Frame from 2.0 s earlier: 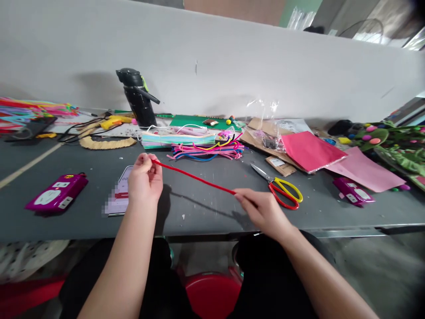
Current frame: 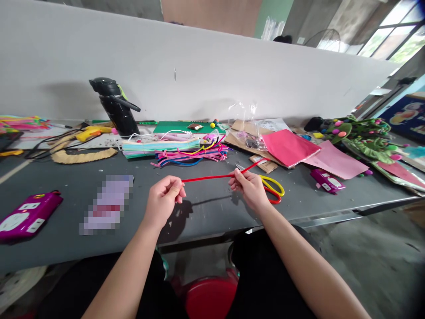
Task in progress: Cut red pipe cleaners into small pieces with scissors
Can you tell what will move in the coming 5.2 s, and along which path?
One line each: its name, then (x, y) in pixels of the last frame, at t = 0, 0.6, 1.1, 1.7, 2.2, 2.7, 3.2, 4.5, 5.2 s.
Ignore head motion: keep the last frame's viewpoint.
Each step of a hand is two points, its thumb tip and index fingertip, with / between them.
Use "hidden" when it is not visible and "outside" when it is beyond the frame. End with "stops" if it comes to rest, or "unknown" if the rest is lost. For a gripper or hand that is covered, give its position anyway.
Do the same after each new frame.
red pipe cleaner: (222, 176) (213, 176) (210, 177) (212, 162) (207, 241) (191, 224) (211, 189) (213, 174) (211, 171)
left hand: (183, 183)/(184, 189) (178, 184)/(180, 188) (174, 185)/(176, 186) (160, 174)/(178, 165) (213, 198)/(209, 180) (212, 192)/(214, 200) (211, 194)/(209, 204) (187, 189)/(186, 196) (176, 181)/(176, 189)
right hand: (236, 170)/(230, 179) (238, 170)/(243, 184) (243, 167)/(244, 177) (239, 168)/(237, 182) (224, 180)/(228, 193) (225, 168)/(222, 171) (236, 157)/(235, 163) (257, 150)/(251, 155) (254, 153)/(250, 159)

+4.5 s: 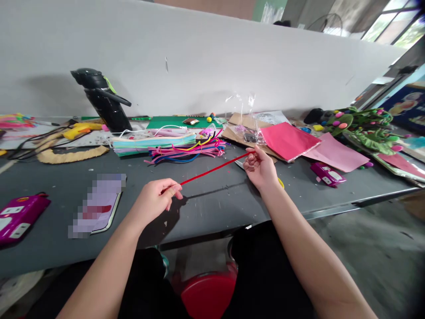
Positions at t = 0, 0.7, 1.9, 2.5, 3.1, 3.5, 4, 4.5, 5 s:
red pipe cleaner: (209, 171) (206, 167) (206, 167) (200, 186) (197, 213) (186, 217) (181, 206) (166, 215) (165, 216)
scissors with red and yellow handles: (280, 183) (280, 183) (280, 183) (280, 183) (280, 183) (258, 177) (247, 170) (219, 181) (217, 185)
left hand: (181, 187)/(181, 195) (169, 179)/(170, 188) unknown
right hand: (255, 144)/(249, 150) (252, 148)/(248, 154) (254, 145)/(254, 157) (234, 158)/(236, 168) (226, 172)/(225, 179) (267, 184)/(268, 177) (252, 182)/(255, 178) (220, 191)/(229, 184) (217, 197)/(226, 190)

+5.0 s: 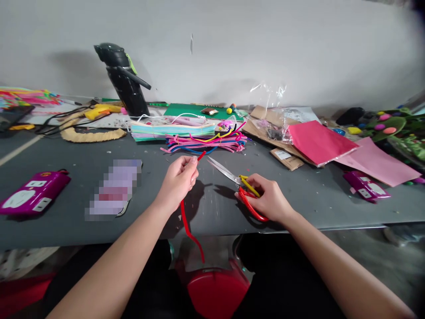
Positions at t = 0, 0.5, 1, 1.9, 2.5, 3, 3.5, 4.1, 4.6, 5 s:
red pipe cleaner: (183, 211) (184, 213) (184, 214) (184, 214) (184, 213) (184, 214) (191, 210) (196, 213) (198, 214) (199, 217)
scissors with red and yellow handles: (241, 183) (239, 184) (239, 184) (239, 184) (239, 184) (239, 184) (241, 185) (245, 189) stops
left hand: (200, 158)/(196, 168) (202, 160)/(199, 168) (201, 159)/(198, 168) (202, 160)/(200, 166) (203, 160)/(200, 167) (202, 161)/(200, 168) (206, 165)/(207, 170) (208, 172)/(210, 159) (207, 174)/(212, 166) (207, 175)/(211, 167)

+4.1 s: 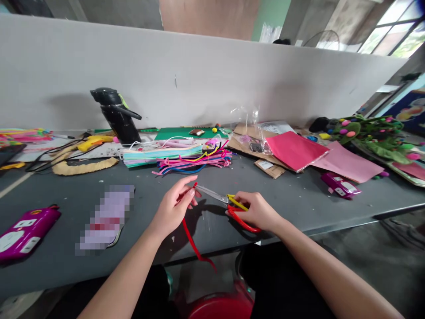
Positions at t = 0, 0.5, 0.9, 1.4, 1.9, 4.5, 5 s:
red pipe cleaner: (187, 232) (189, 233) (191, 236) (193, 237) (204, 246) hidden hidden
left hand: (196, 191)/(198, 179) (195, 193)/(200, 184) (195, 194)/(199, 185) (196, 194)/(197, 181) (186, 187)/(189, 180) (159, 134)/(157, 131) (153, 133)/(154, 135)

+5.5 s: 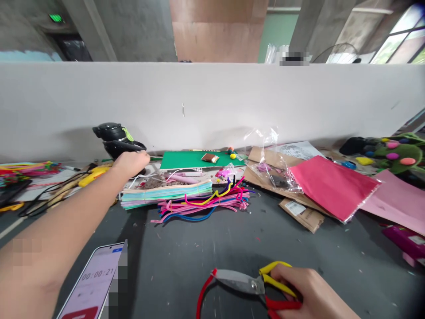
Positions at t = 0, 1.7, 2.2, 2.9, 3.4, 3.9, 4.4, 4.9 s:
red pipe cleaner: (200, 303) outside outside outside outside outside outside outside
scissors with red and yellow handles: (262, 284) (264, 284) (262, 285) (256, 276) (251, 274) (260, 278) (260, 281) (256, 280)
clear plastic ruler: (153, 158) (166, 253) (166, 253) (174, 249) (171, 248) (170, 283) (173, 306) (174, 307)
right hand: (285, 305)/(281, 299) (280, 303)/(283, 291) (275, 304)/(283, 294) (264, 294)/(271, 282) (258, 295)/(268, 285) (265, 317)/(268, 296) outside/(267, 297) outside/(263, 299)

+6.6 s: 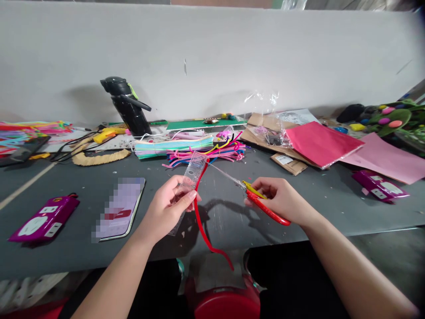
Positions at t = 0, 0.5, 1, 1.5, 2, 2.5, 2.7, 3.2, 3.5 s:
red pipe cleaner: (199, 220) (200, 220) (200, 221) (201, 222) (200, 222) (205, 222) (207, 223) (206, 235) (198, 235)
clear plastic ruler: (187, 191) (186, 192) (186, 191) (186, 192) (186, 192) (180, 176) (185, 177) (169, 195) (157, 209)
left hand: (197, 192)/(193, 187) (197, 192)/(193, 186) (197, 192)/(193, 187) (198, 192)/(193, 188) (197, 193)/(193, 187) (183, 181)/(181, 177) (187, 179)/(186, 173) (201, 179)/(201, 174) (207, 176)/(209, 178)

